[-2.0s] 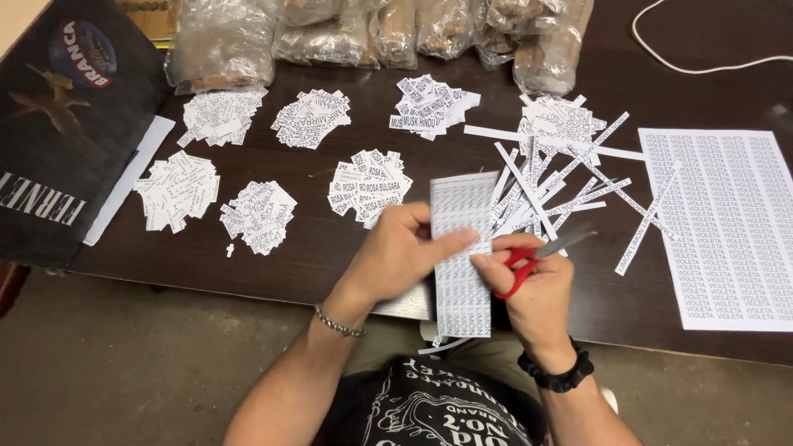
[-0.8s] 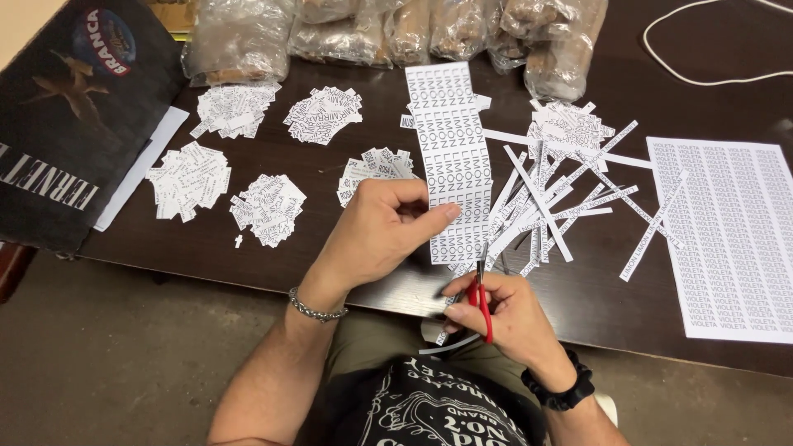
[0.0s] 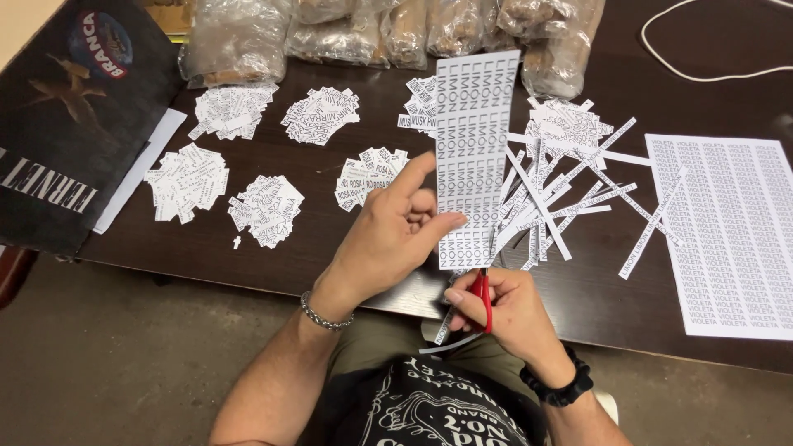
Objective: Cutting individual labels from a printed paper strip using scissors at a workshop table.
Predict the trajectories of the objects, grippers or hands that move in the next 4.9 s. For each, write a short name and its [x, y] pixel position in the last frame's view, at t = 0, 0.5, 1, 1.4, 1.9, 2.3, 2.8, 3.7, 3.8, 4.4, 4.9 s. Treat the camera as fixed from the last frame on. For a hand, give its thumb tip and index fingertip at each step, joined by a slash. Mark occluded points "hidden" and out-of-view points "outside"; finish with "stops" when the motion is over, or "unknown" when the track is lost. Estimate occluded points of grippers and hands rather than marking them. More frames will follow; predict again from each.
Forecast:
paper strip printed with LIMON labels: [472, 161] [476, 165] [481, 183] [478, 194] [475, 211] [471, 237] [468, 238] [462, 269] [461, 267] [467, 290] [465, 284]
left hand: [460, 219]/[443, 153] [463, 222]/[450, 153] [465, 236]/[461, 165] [464, 247]/[457, 173] [454, 243]/[457, 217] [458, 223]/[438, 246] [455, 227]/[436, 249] [449, 253]/[430, 273] [449, 254]/[429, 273] [473, 233]/[461, 253] [471, 233]/[462, 252]
right hand: [447, 294]/[448, 300] [448, 288]/[451, 304] [453, 289]/[448, 285] [453, 288]/[448, 287] [454, 298]/[459, 296] [445, 300]/[454, 288] [449, 295]/[459, 290] [434, 291]/[456, 289] [444, 294]/[463, 292] stops

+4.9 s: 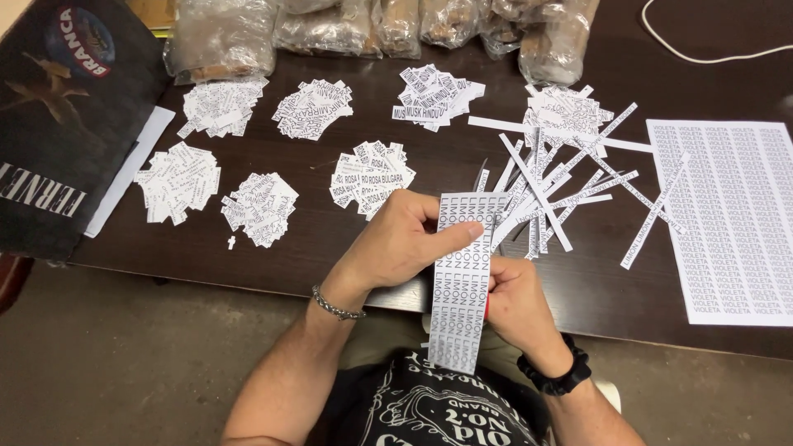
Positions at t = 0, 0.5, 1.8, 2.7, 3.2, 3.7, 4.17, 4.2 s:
red-handled scissors: [491, 273] [489, 275] [478, 287] [478, 282] [478, 280] [480, 280] [476, 286] [476, 288]
paper strip printed with LIMON labels: [462, 281] [458, 290] [424, 144] [451, 166] [457, 167] [462, 180] [458, 189] [458, 190]
left hand: [468, 230]/[458, 249] [466, 241]/[457, 258] [437, 198]/[378, 222] [457, 216]/[405, 229] [462, 216]/[401, 225] [455, 233]/[432, 254] [456, 237]/[449, 253] [457, 240]/[451, 254]
right hand: [451, 292]/[463, 289] [445, 289]/[457, 285] [443, 318]/[432, 292] [439, 306]/[435, 286] [440, 298]/[440, 302] [441, 297]/[438, 292] [438, 291]/[439, 296] [436, 291]/[438, 296]

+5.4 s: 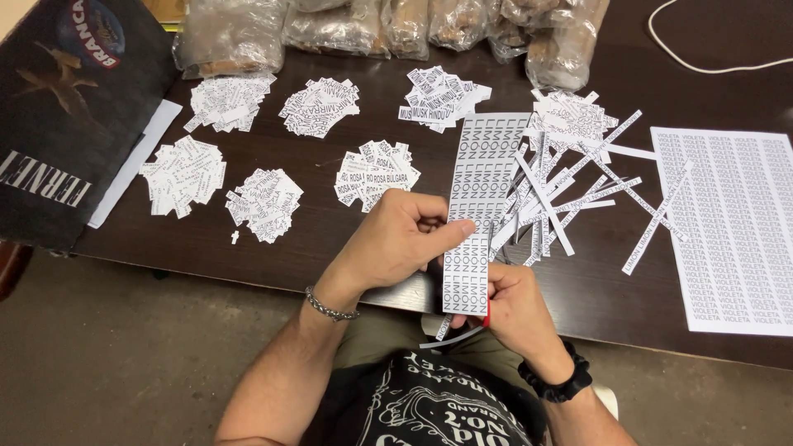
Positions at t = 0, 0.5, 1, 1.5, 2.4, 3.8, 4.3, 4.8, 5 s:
red-handled scissors: [489, 285] [494, 283] [489, 286] [492, 284] [488, 283] [517, 246] [560, 249] [481, 289] [482, 285]
paper strip printed with LIMON labels: [476, 213] [475, 231] [473, 237] [474, 255] [469, 276] [466, 271] [495, 229] [451, 156] [465, 157]
left hand: [458, 229]/[452, 244] [461, 245]/[453, 261] [458, 214]/[445, 235] [467, 233]/[457, 253] [468, 231]/[449, 246] [475, 227]/[458, 251] [478, 286]/[465, 285] [455, 208]/[416, 226] [461, 220]/[413, 233]
right hand: [453, 297]/[455, 295] [444, 292]/[449, 279] [460, 300]/[462, 287] [451, 295]/[459, 286] [450, 299]/[460, 296] [477, 251]/[477, 260] [509, 236]/[521, 228] [445, 322]/[438, 296] [444, 311]/[442, 298]

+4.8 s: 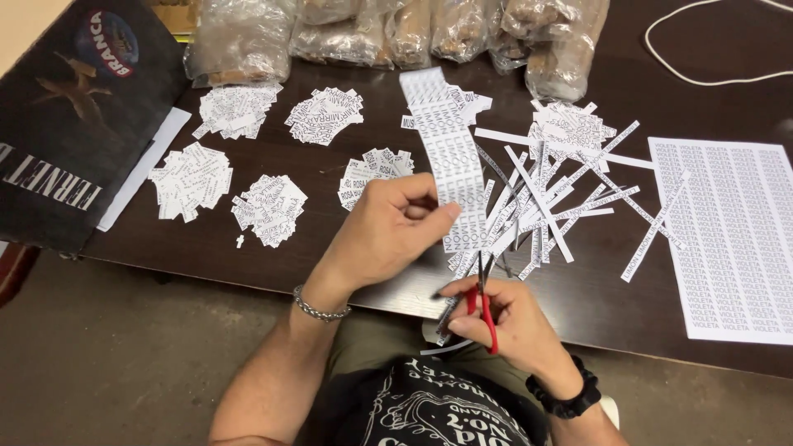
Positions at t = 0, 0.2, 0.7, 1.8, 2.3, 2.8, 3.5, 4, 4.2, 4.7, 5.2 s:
paper strip printed with LIMON labels: [454, 161] [467, 162] [465, 188] [477, 179] [481, 193] [478, 201] [485, 218] [481, 229] [477, 235] [476, 251] [472, 265]
left hand: [457, 211]/[419, 229] [463, 223]/[416, 236] [461, 225]/[414, 234] [473, 240]/[471, 192] [475, 254]/[479, 205] [469, 225]/[467, 238] [467, 239]/[465, 256] [465, 250]/[457, 257] [466, 222]/[455, 240] [467, 237]/[455, 257] [467, 247]/[453, 268]
right hand: [447, 324]/[440, 299] [446, 314]/[444, 301] [444, 313]/[442, 300] [446, 295]/[446, 307] [448, 293]/[464, 315] [448, 298]/[451, 307] [452, 302]/[453, 296] [452, 300]/[453, 292] [450, 306]/[451, 293] [455, 298]/[458, 286] [454, 297]/[464, 293]

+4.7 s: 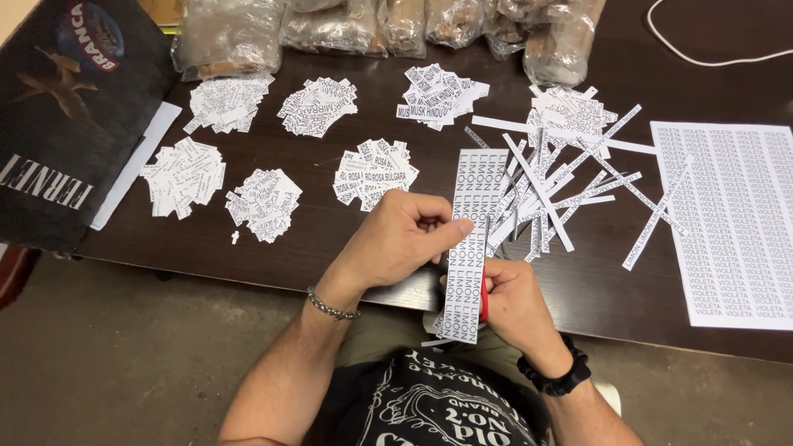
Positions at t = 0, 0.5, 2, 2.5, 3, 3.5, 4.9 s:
red-handled scissors: [484, 280] [485, 274] [490, 275] [489, 255] [541, 243] [484, 282] [477, 285]
paper strip printed with LIMON labels: [471, 244] [467, 258] [469, 294] [464, 289] [476, 237] [444, 165] [470, 183]
left hand: [462, 230]/[450, 251] [463, 240]/[448, 261] [466, 243]/[448, 261] [467, 240]/[442, 259] [475, 258]/[460, 260] [443, 193]/[432, 212] [462, 225]/[460, 237]
right hand: [452, 292]/[455, 279] [452, 290]/[462, 286] [452, 290]/[459, 279] [449, 273]/[463, 275] [478, 244]/[496, 229] [450, 316]/[443, 287] [438, 299]/[435, 293]

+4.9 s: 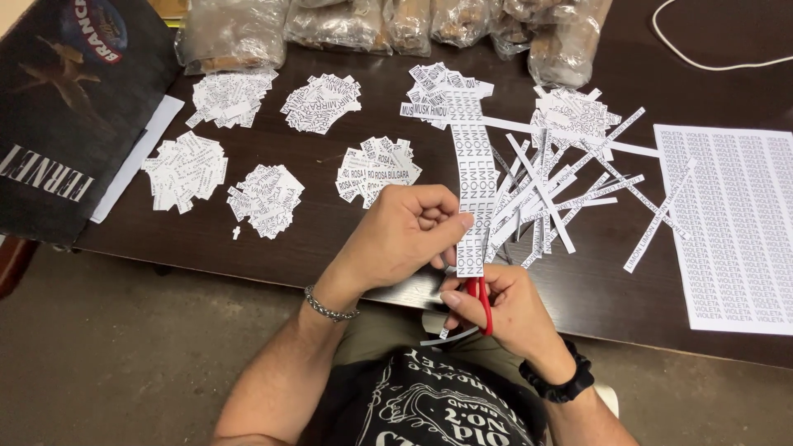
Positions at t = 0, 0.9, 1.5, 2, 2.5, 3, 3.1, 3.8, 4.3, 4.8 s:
red-handled scissors: [480, 285] [488, 297] [498, 288] [496, 277] [490, 283] [491, 280] [494, 278] [499, 276] [499, 275] [549, 223]
paper strip printed with LIMON labels: [476, 182] [488, 204] [493, 213] [492, 231] [482, 242] [482, 256] [482, 265] [485, 283] [483, 288] [473, 218]
left hand: [468, 224]/[464, 237] [472, 241]/[470, 250] [479, 230]/[476, 246] [477, 240]/[472, 255] [476, 216]/[470, 231] [477, 228]/[475, 240] [479, 232]/[478, 246] [486, 219]/[480, 233] [485, 228]/[480, 241] [468, 179]/[464, 197]
right hand: [440, 299]/[438, 292] [446, 289]/[448, 293] [447, 289]/[452, 295] [453, 283]/[467, 291] [447, 289]/[461, 296] [452, 278]/[463, 289] [450, 280]/[465, 289] [449, 279]/[456, 291] [452, 275]/[457, 285] [486, 231]/[505, 205]

